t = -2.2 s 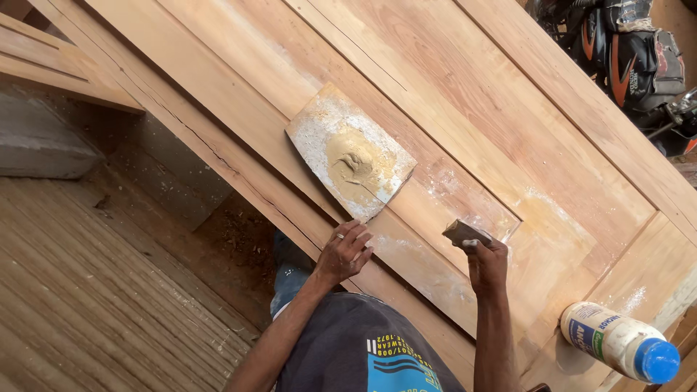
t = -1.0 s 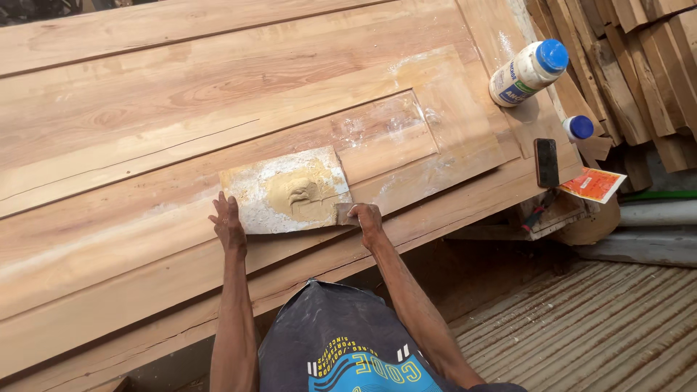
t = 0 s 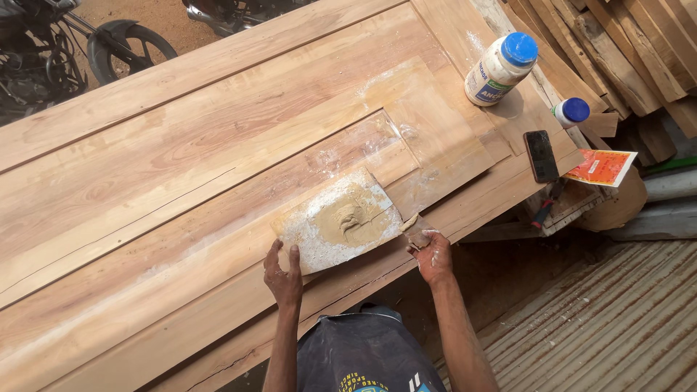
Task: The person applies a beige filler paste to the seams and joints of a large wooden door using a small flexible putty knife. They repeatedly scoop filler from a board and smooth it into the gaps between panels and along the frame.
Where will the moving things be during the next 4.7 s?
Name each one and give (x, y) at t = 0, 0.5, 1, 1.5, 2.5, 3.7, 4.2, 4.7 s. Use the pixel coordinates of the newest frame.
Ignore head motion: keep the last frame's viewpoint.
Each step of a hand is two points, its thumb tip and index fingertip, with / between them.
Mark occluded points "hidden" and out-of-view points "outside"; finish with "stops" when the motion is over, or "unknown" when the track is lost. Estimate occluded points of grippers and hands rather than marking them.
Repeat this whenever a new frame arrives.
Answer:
small flexible putty knife: (416, 231) (406, 197) (392, 114) (400, 102) (434, 125) (366, 149) (369, 154) (365, 156)
left hand: (297, 243)/(282, 236) (411, 223)/(400, 229) (342, 288)/(333, 289) (347, 310)/(336, 311) (441, 130)/(440, 133) (371, 151)/(380, 165) (372, 157)/(380, 174) (369, 161)/(379, 175)
right hand: (427, 229)/(420, 224) (414, 196)/(408, 195) (398, 127)/(395, 114) (413, 107)/(401, 104) (437, 128)/(434, 112) (402, 121)/(396, 117) (408, 130)/(403, 127) (399, 115)/(401, 123)

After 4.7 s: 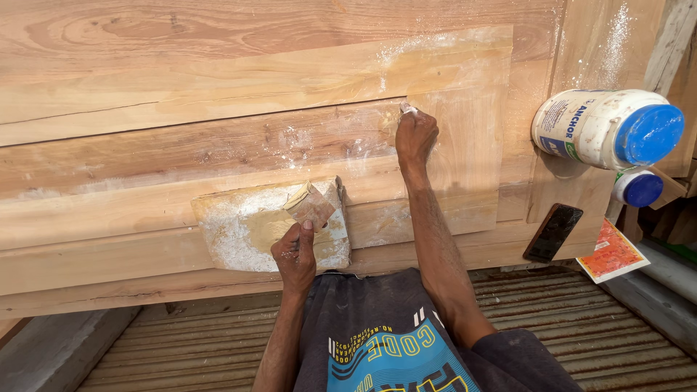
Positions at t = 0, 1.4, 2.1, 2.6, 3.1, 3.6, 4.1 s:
small flexible putty knife: (310, 208) (341, 223) (436, 254) (447, 216) (432, 217) (450, 200) (484, 213)
left hand: (309, 224)/(315, 243) (339, 236)/(351, 244) (227, 297)/(236, 288) (189, 285)/(187, 276) (171, 285)/(163, 279) (180, 272)/(155, 277) (212, 311)/(185, 325)
right hand: (411, 118)/(408, 133) (386, 226)/(377, 215) (448, 255)/(441, 253) (446, 231)/(444, 216) (439, 229)/(432, 213) (457, 225)/(452, 206) (479, 225)/(480, 212)

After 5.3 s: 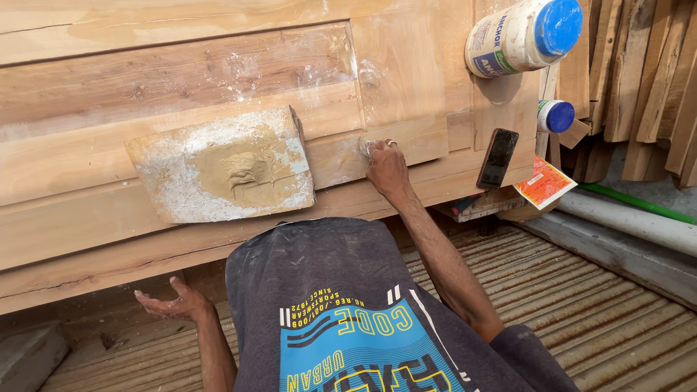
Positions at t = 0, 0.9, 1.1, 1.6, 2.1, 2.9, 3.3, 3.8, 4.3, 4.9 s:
small flexible putty knife: (369, 148) (434, 152) (432, 138) (438, 148) (434, 137) (372, 150) (459, 132) (461, 116) (435, 133) (364, 163)
left hand: (170, 275)/(133, 294) (199, 284)/(167, 291) (220, 272)/(187, 276) (216, 273)/(183, 279) (227, 274)/(193, 281) (215, 284)/(182, 294) (208, 276)/(173, 283) (195, 266)/(159, 272) (196, 264)/(161, 269) (213, 262)/(179, 269)
right hand: (378, 158)/(374, 153) (438, 164)/(432, 153) (442, 154)/(436, 139) (448, 154)/(442, 135) (444, 159)/(437, 143) (379, 172)/(377, 154) (458, 140)/(458, 127) (462, 124)/(464, 112) (437, 145)/(436, 132) (367, 176)/(364, 169)

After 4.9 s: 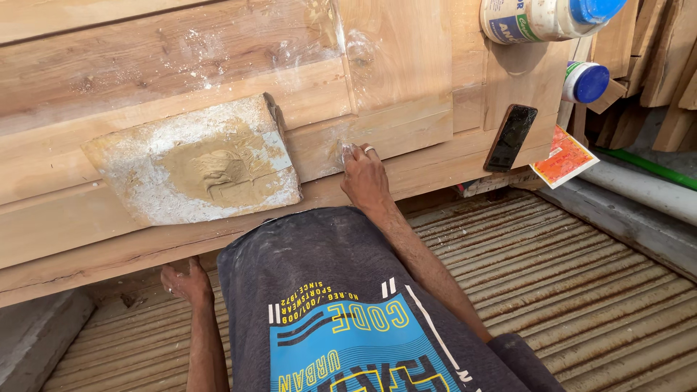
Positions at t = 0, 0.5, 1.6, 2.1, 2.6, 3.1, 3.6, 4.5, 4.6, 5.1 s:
small flexible putty knife: (347, 154) (469, 92) (356, 141) (373, 146) (368, 142) (388, 130) (418, 161) (459, 156) (435, 159) (343, 110)
left hand: (196, 255)/(162, 262) (238, 269)/(209, 277) (228, 268)/(216, 267) (134, 277)/(108, 281) (117, 290)/(115, 300) (136, 283)/(137, 284) (346, 140)/(347, 130) (337, 138)/(340, 135) (312, 172)/(312, 168) (118, 350)/outside
right hand: (351, 169)/(348, 161) (475, 99)/(467, 87) (366, 162)/(358, 144) (377, 148)/(376, 137) (374, 150)/(379, 149) (390, 139)/(391, 126) (423, 165)/(422, 156) (463, 160)/(461, 153) (440, 160)/(438, 152) (345, 128)/(347, 127)

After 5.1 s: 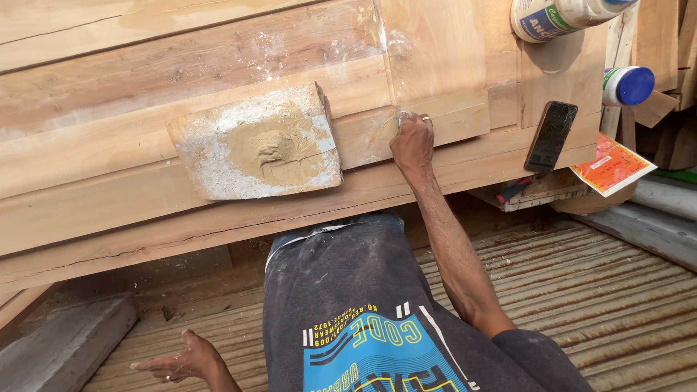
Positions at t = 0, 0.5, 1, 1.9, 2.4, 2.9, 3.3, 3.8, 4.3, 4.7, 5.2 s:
small flexible putty knife: (402, 120) (402, 162) (353, 179) (373, 190) (351, 157) (352, 154) (353, 152) (355, 150) (332, 154) (351, 143) (294, 162)
white-stained filler mixing board: (257, 143) (257, 143) (257, 143) (257, 143) (287, 148) (429, 106) (425, 85) stops
left hand: (186, 330)/(129, 369) (181, 233)/(126, 248) (148, 236)/(99, 254) (169, 171)/(151, 165) (210, 134)/(197, 150) (430, 99)/(384, 94) (323, 192)/(306, 173) (238, 236)/(226, 222) (157, 184)/(115, 170) (155, 183)/(104, 168) (121, 181)/(72, 173)
right hand: (403, 135)/(405, 135) (400, 162)/(398, 159) (354, 195)/(356, 177) (376, 193)/(371, 180) (355, 161)/(347, 152) (494, 156)/(493, 150) (442, 180)/(441, 173) (364, 169)/(352, 147) (341, 178)/(333, 158) (347, 156)/(349, 147) (291, 170)/(290, 165)

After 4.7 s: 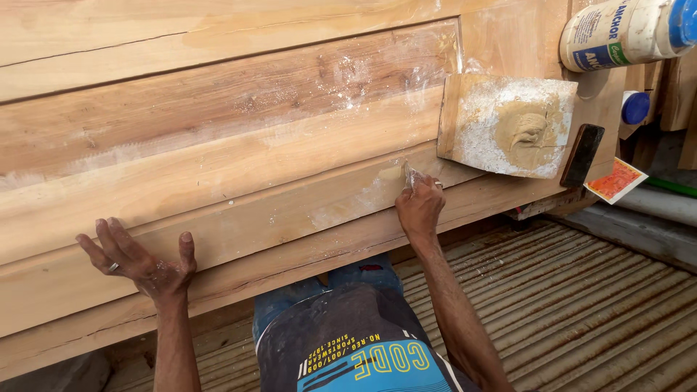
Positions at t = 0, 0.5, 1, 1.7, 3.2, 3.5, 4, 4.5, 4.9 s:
small flexible putty knife: (413, 177) (376, 207) (289, 233) (191, 41) (506, 165) (523, 143) (505, 135) (531, 217) (593, 261)
left hand: (184, 237)/(113, 225) (147, 243)/(74, 239) (145, 240)/(89, 230) outside outside unknown
right hand: (409, 192)/(409, 183) (373, 216)/(369, 210) (305, 225)/(295, 218) (202, 66)/(195, 47) (502, 175)/(508, 164) (512, 155)/(520, 140) (507, 143)/(505, 139) (542, 222)/(539, 215) (604, 267)/(599, 255)

